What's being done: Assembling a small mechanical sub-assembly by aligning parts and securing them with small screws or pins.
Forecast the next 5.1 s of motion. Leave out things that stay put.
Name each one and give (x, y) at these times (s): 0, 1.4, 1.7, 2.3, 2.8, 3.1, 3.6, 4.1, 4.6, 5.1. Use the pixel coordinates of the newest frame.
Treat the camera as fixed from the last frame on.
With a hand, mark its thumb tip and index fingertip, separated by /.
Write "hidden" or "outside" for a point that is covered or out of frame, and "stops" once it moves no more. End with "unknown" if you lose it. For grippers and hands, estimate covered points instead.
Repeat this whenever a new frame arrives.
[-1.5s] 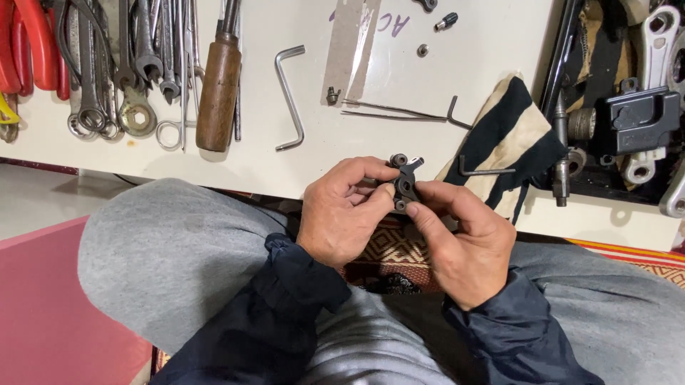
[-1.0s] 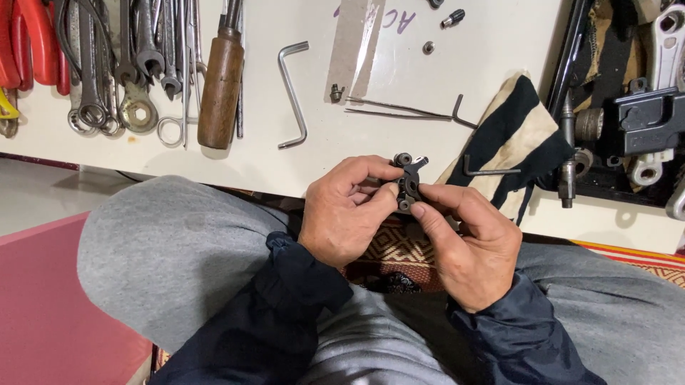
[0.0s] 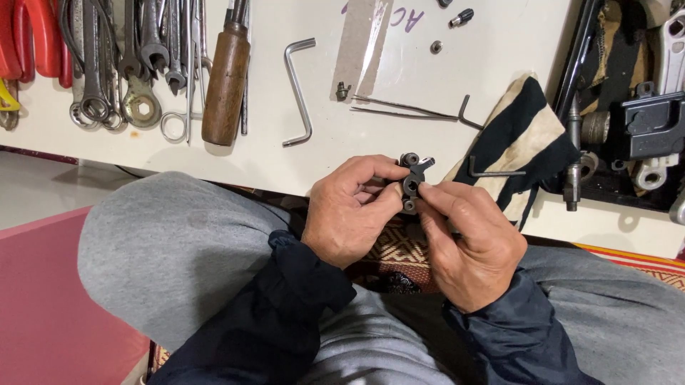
right hand: (418, 198)/(419, 189) (414, 195)/(419, 181) (430, 194)/(433, 181) (430, 197)/(436, 182) (417, 202)/(422, 187) (421, 195)/(418, 189) (423, 196)/(416, 180) (421, 193)/(417, 198) (422, 195)/(413, 195) (428, 196)/(421, 190)

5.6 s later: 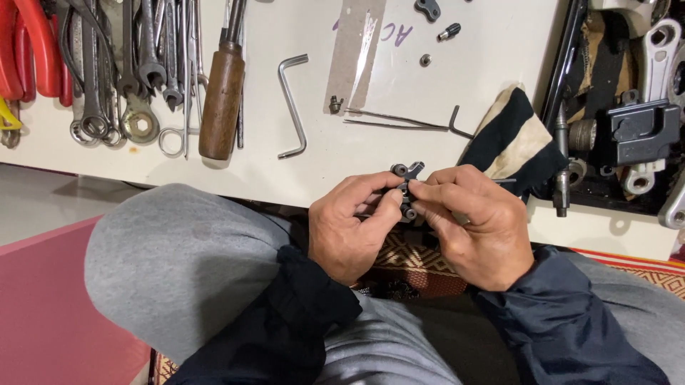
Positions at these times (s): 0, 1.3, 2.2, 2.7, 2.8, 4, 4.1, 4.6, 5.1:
left hand: (395, 189)/(396, 174) (398, 187)/(391, 176) (397, 186)/(397, 156) stops
right hand: (410, 197)/(409, 194) (417, 192)/(411, 194) (417, 192)/(421, 153) (415, 192)/(418, 163) (415, 192)/(419, 163) (414, 192)/(416, 163) (413, 194)/(411, 165) (411, 196)/(413, 169) (410, 192)/(415, 164)

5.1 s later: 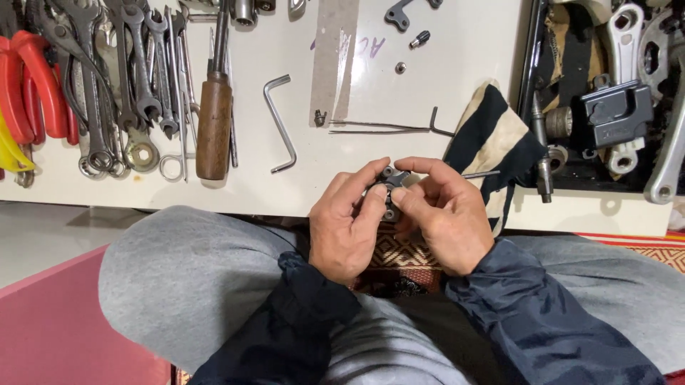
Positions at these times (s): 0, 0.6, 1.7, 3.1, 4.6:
small round-head screw: (400, 67) (400, 67) (400, 67) (400, 67) (410, 188)
left hand: (376, 188)/(380, 160) (379, 186)/(375, 156) (381, 193)/(389, 178) (389, 203)/(395, 187) (390, 201)/(394, 182)
right hand: (395, 193)/(398, 167) (395, 194)/(399, 165) (396, 193)/(400, 168) (404, 192)/(391, 158) (412, 195)/(417, 179)

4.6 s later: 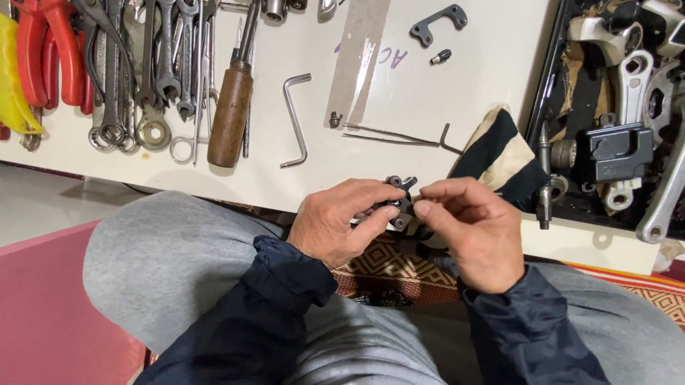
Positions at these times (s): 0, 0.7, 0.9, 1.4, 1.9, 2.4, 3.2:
right hand: (418, 205)/(425, 190) (405, 207)/(418, 199) (400, 204)/(414, 194) (395, 199)/(411, 194) (396, 199)/(408, 200) (394, 203)/(400, 202) (400, 201)/(408, 204)

